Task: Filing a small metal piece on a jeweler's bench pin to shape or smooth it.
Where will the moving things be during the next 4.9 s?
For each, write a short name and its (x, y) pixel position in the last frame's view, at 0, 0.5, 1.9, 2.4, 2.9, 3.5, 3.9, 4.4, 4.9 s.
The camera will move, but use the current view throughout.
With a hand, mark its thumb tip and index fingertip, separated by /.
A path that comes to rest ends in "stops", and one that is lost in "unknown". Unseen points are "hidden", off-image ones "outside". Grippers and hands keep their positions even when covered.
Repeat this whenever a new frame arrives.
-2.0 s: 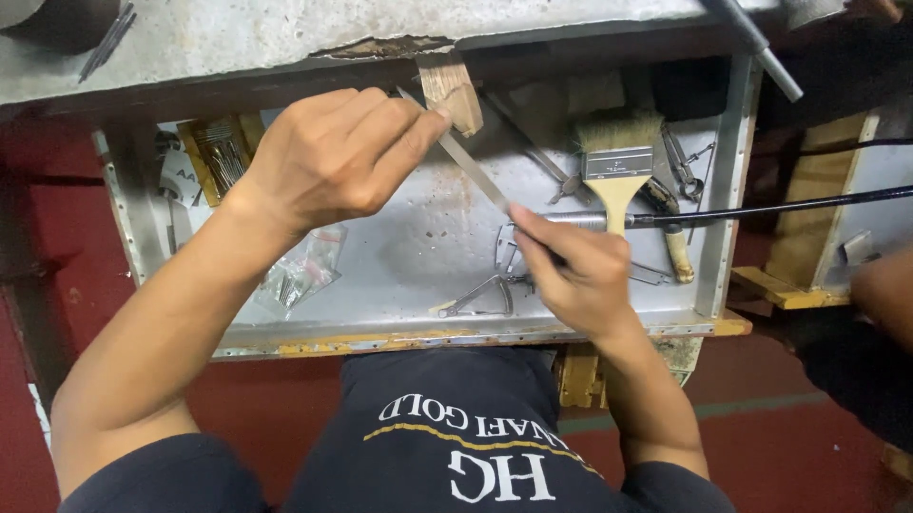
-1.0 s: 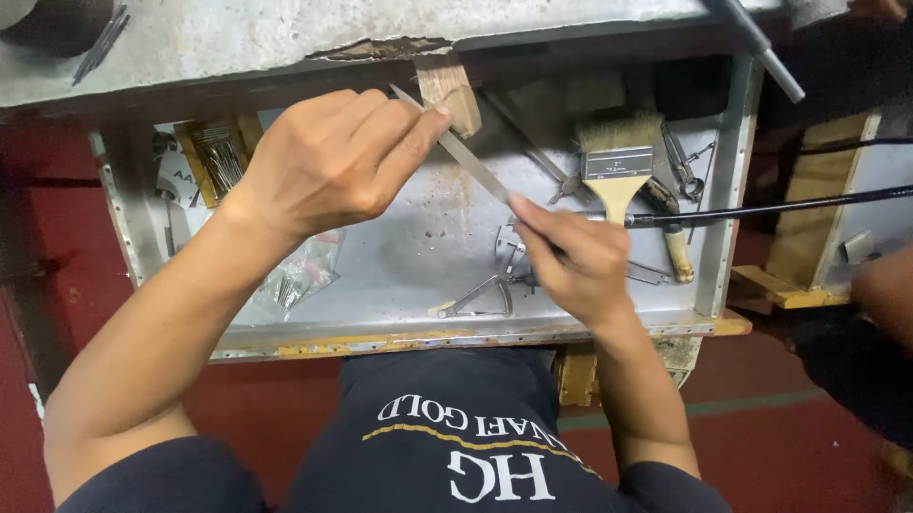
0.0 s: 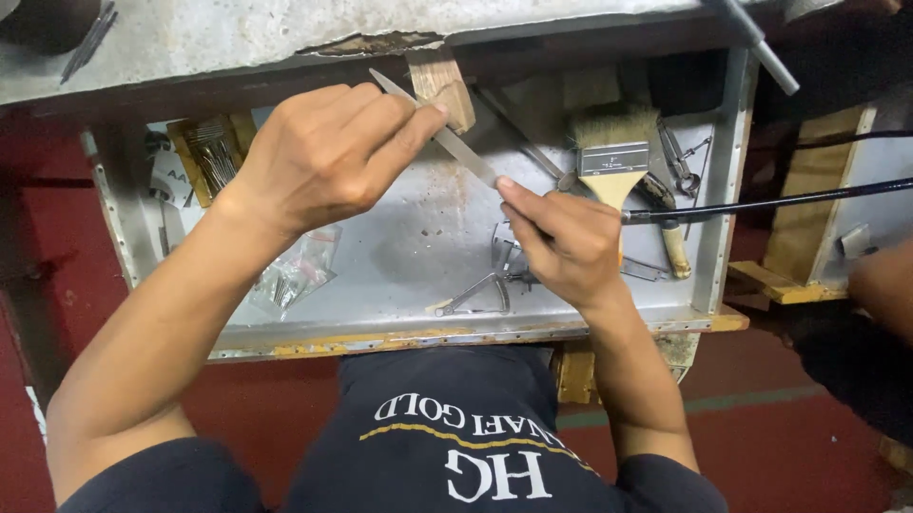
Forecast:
flat metal hand file: (474, 162) (496, 195) (497, 187) (480, 166) (484, 179) (495, 192) (481, 175) (478, 171) (497, 200)
left hand: (421, 112)/(437, 110) (426, 117)/(435, 116) (434, 113)/(431, 118) (411, 96)/(449, 95) (434, 105)/(416, 125) (443, 113)/(399, 139) (437, 105)/(419, 122) (424, 99)/(431, 116) (429, 105)/(414, 117)
right hand: (510, 201)/(506, 184) (541, 249)/(539, 221) (537, 232)/(539, 213) (516, 196)/(510, 185) (517, 221)/(517, 202) (533, 243)/(533, 220) (511, 211)/(509, 193) (512, 208)/(508, 192) (542, 257)/(540, 227)

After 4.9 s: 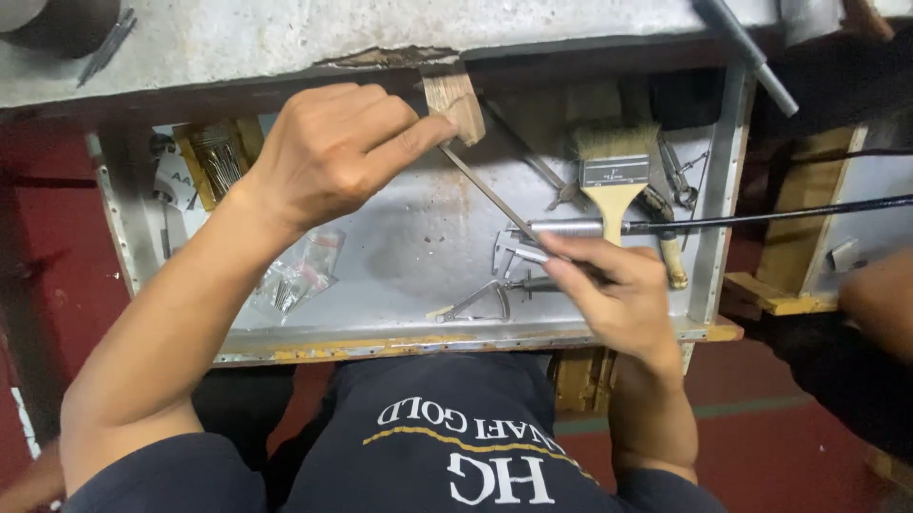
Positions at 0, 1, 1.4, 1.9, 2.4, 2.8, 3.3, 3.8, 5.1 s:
flat metal hand file: (504, 208) (499, 199) (484, 181) (502, 202) (504, 189) (512, 198) (506, 203) (494, 192) (512, 200)
left hand: (442, 115)/(427, 127) (433, 113)/(433, 122) (427, 114)/(449, 117) (423, 102)/(450, 111) (427, 101)/(442, 110) (432, 112)/(441, 114) (441, 124)/(438, 109) (443, 123)/(438, 113) (438, 115)/(441, 109)
right hand: (547, 265)/(545, 236) (538, 254)/(539, 228) (516, 226)/(517, 208) (538, 257)/(538, 232) (536, 228)/(534, 217) (551, 234)/(548, 228) (536, 244)/(539, 234) (524, 234)/(524, 221) (576, 236)/(546, 238)

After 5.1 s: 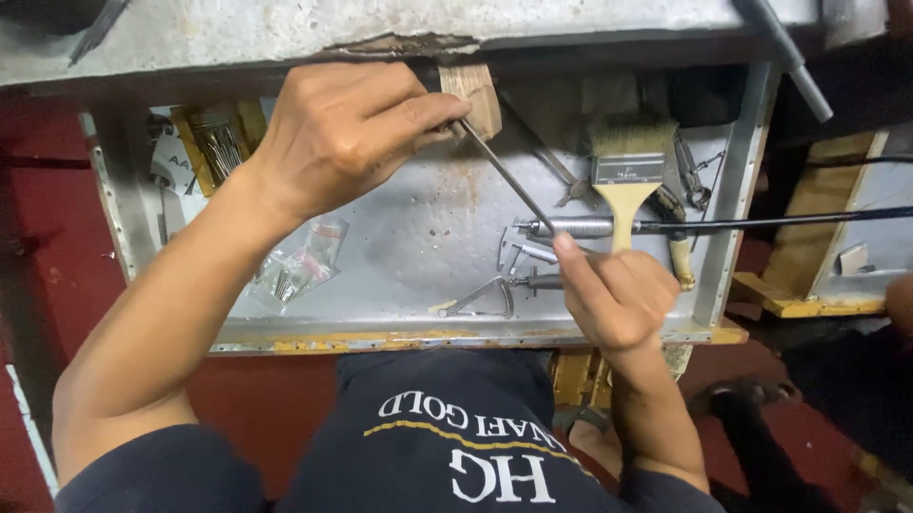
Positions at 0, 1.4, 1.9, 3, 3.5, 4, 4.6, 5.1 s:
flat metal hand file: (525, 198) (526, 195) (518, 198) (526, 194) (494, 174) (524, 203) (500, 170) (511, 186)
left hand: (455, 109)/(458, 103) (451, 108)/(458, 101) (449, 105)/(462, 104) (450, 101)/(456, 111) (444, 93)/(470, 103) (442, 94)/(465, 105) (444, 99)/(481, 99) (456, 101)/(455, 116)
right hand: (590, 238)/(561, 239) (573, 228)/(559, 233) (558, 251)/(559, 229) (563, 230)/(558, 229) (522, 215)/(525, 196) (567, 252)/(566, 228) (530, 199)/(527, 189) (541, 226)/(544, 210)

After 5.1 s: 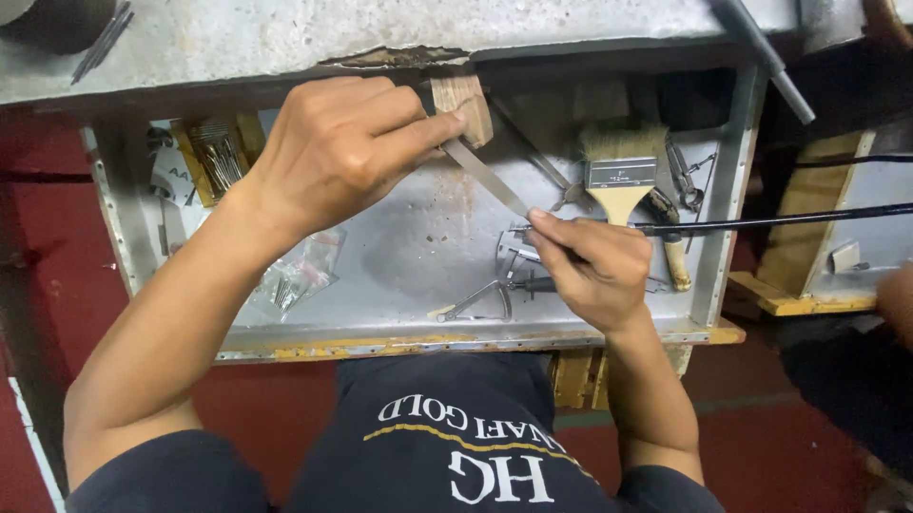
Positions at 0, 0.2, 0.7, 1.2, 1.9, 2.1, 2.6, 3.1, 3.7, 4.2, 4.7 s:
flat metal hand file: (504, 192) (521, 206) (488, 191) (516, 212) (503, 197) (524, 205) (505, 202) (483, 185) (513, 217) (507, 198) (507, 214)
left hand: (447, 111)/(446, 125) (457, 126)/(445, 130) (438, 112)/(443, 129) (433, 104)/(442, 130) (454, 136)/(451, 124) (442, 124)/(448, 122) (435, 114)/(437, 131) (433, 110)/(439, 129) (438, 109)/(428, 131) (427, 108)/(448, 126) (441, 119)/(431, 130)
right hand: (534, 231)/(536, 215) (565, 235)/(555, 237) (513, 233)/(518, 210) (556, 257)/(558, 235) (524, 234)/(530, 221) (571, 237)/(556, 239) (535, 246)/(540, 228) (510, 230)/(516, 212) (549, 269)/(551, 245) (533, 236)/(540, 222) (539, 263)/(539, 238)

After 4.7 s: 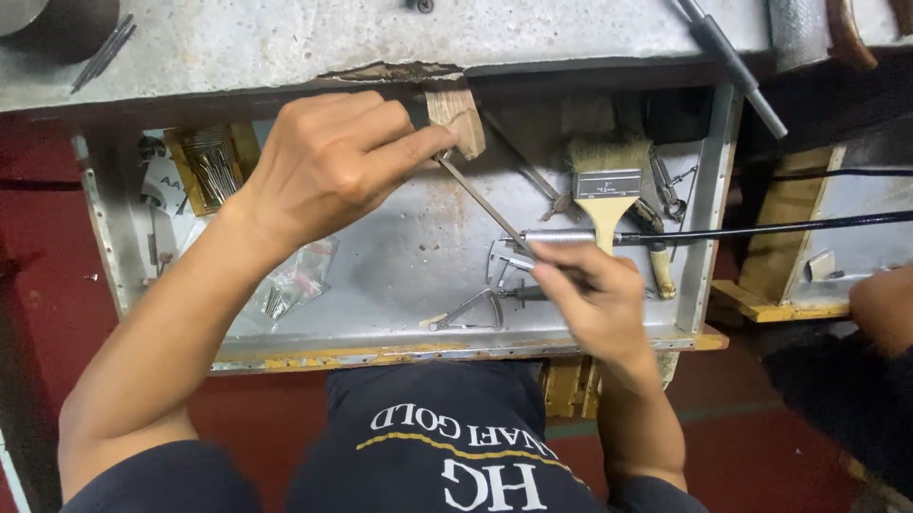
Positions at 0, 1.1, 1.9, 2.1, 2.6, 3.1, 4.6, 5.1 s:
flat metal hand file: (502, 222) (506, 224) (516, 217) (498, 207) (501, 209) (485, 192) (512, 223) (487, 197)
left hand: (440, 130)/(431, 141) (425, 118)/(452, 131) (436, 124)/(442, 138) (434, 121)/(442, 135) (444, 130)/(432, 144) (438, 132)/(449, 142) (437, 123)/(433, 141) (449, 133)/(442, 140)
right hand: (534, 270)/(534, 245) (544, 272)/(540, 250) (560, 247)/(547, 249) (530, 238)/(524, 231) (529, 250)/(537, 234) (511, 224)/(515, 214) (547, 272)/(550, 247) (507, 231)/(512, 216)

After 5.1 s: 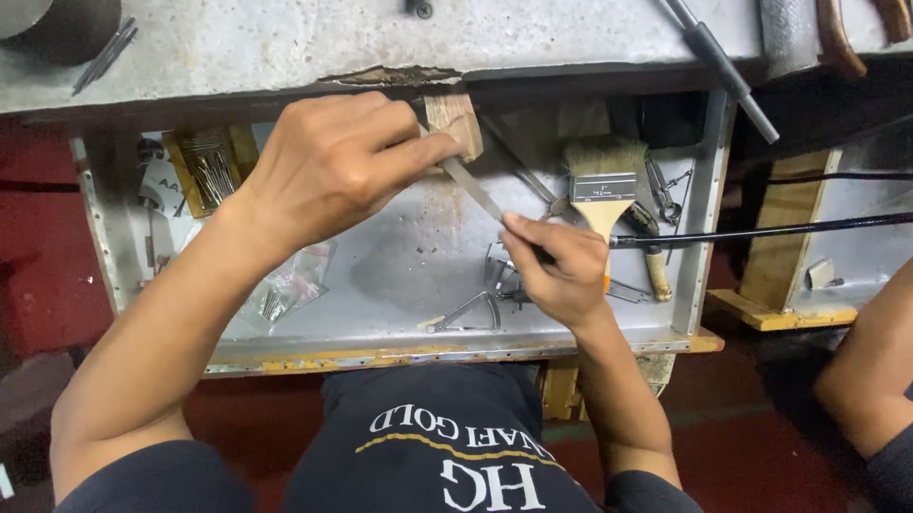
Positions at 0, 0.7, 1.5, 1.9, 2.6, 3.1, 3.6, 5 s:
flat metal hand file: (484, 200) (491, 201) (513, 218) (498, 214) stops
left hand: (446, 136)/(440, 143) (438, 135)/(435, 139) (445, 133)/(411, 150) (445, 136)/(424, 149) (433, 131)/(444, 140) (451, 156)/(432, 146) (449, 140)/(432, 145) (446, 136)/(422, 145)
right hand: (504, 233)/(508, 218) (513, 238)/(520, 226) (548, 250)/(544, 253) (527, 254)/(526, 245) (530, 249)/(536, 234) (520, 259)/(523, 234) (545, 236)/(535, 235) (528, 255)/(533, 236)

